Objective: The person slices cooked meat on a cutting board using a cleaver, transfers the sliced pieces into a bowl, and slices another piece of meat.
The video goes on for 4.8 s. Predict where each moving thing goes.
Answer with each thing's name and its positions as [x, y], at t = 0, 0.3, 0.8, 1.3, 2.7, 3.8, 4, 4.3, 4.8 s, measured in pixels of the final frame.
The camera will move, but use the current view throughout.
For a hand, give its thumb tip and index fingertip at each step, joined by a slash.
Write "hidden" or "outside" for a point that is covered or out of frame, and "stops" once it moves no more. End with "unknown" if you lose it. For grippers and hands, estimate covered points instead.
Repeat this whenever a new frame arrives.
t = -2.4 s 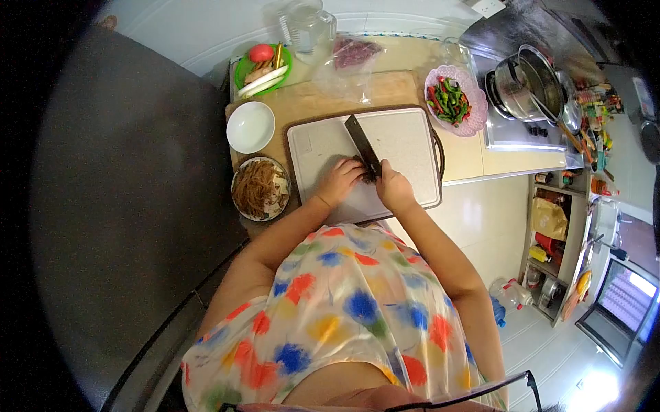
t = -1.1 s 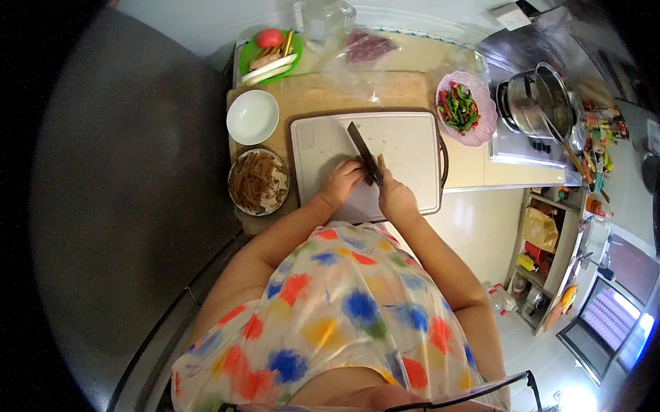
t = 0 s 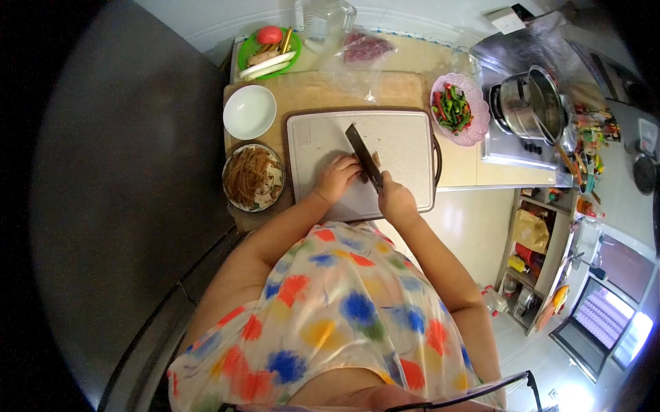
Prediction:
cleaver with wooden handle: [364, 157] [359, 151] [368, 153] [362, 156] [363, 155] [363, 158] [366, 158] [374, 153] [379, 155]
right hand: [382, 189]/[385, 178] [379, 187]/[380, 160] [382, 185]/[388, 176] [381, 189]/[382, 177] [379, 188]/[382, 174] [378, 190]/[383, 180] [380, 190]/[385, 179] [387, 185]/[392, 178] [391, 188]/[397, 174]

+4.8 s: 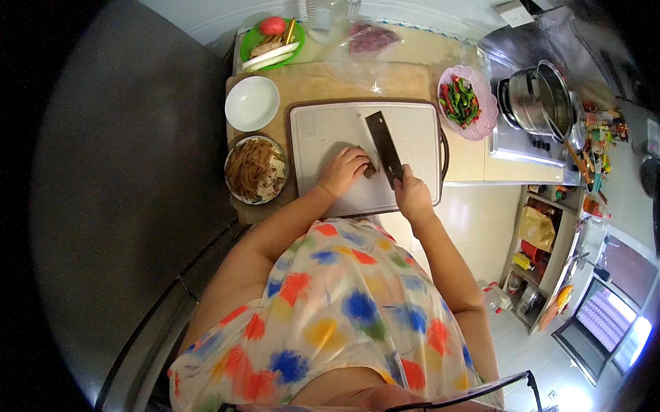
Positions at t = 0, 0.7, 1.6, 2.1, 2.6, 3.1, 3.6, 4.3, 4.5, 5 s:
cleaver with wooden handle: [385, 147] [379, 148] [368, 145] [381, 146] [369, 151] [369, 144] [365, 150] [368, 151] [367, 152] [362, 149]
right hand: [397, 181]/[403, 167] [392, 181]/[398, 172] [387, 179]/[390, 166] [394, 180]/[401, 169] [389, 185]/[390, 171] [385, 177]/[387, 165] [382, 183]/[387, 172] [384, 185]/[390, 169] [382, 186]/[388, 170] [376, 182]/[380, 170]

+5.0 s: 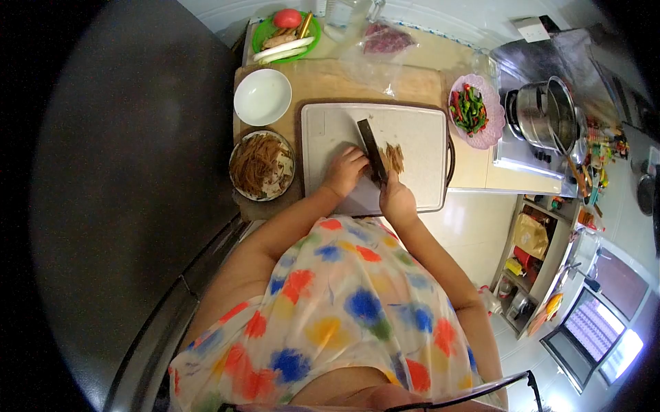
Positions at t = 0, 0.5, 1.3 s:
cleaver with wooden handle: [372, 151] [403, 149] [390, 205]
left hand: [362, 169]/[367, 163] [362, 162]/[367, 158] [390, 166]/[391, 136]
right hand: [384, 186]/[390, 174] [408, 183]/[414, 179] [414, 217]/[417, 213]

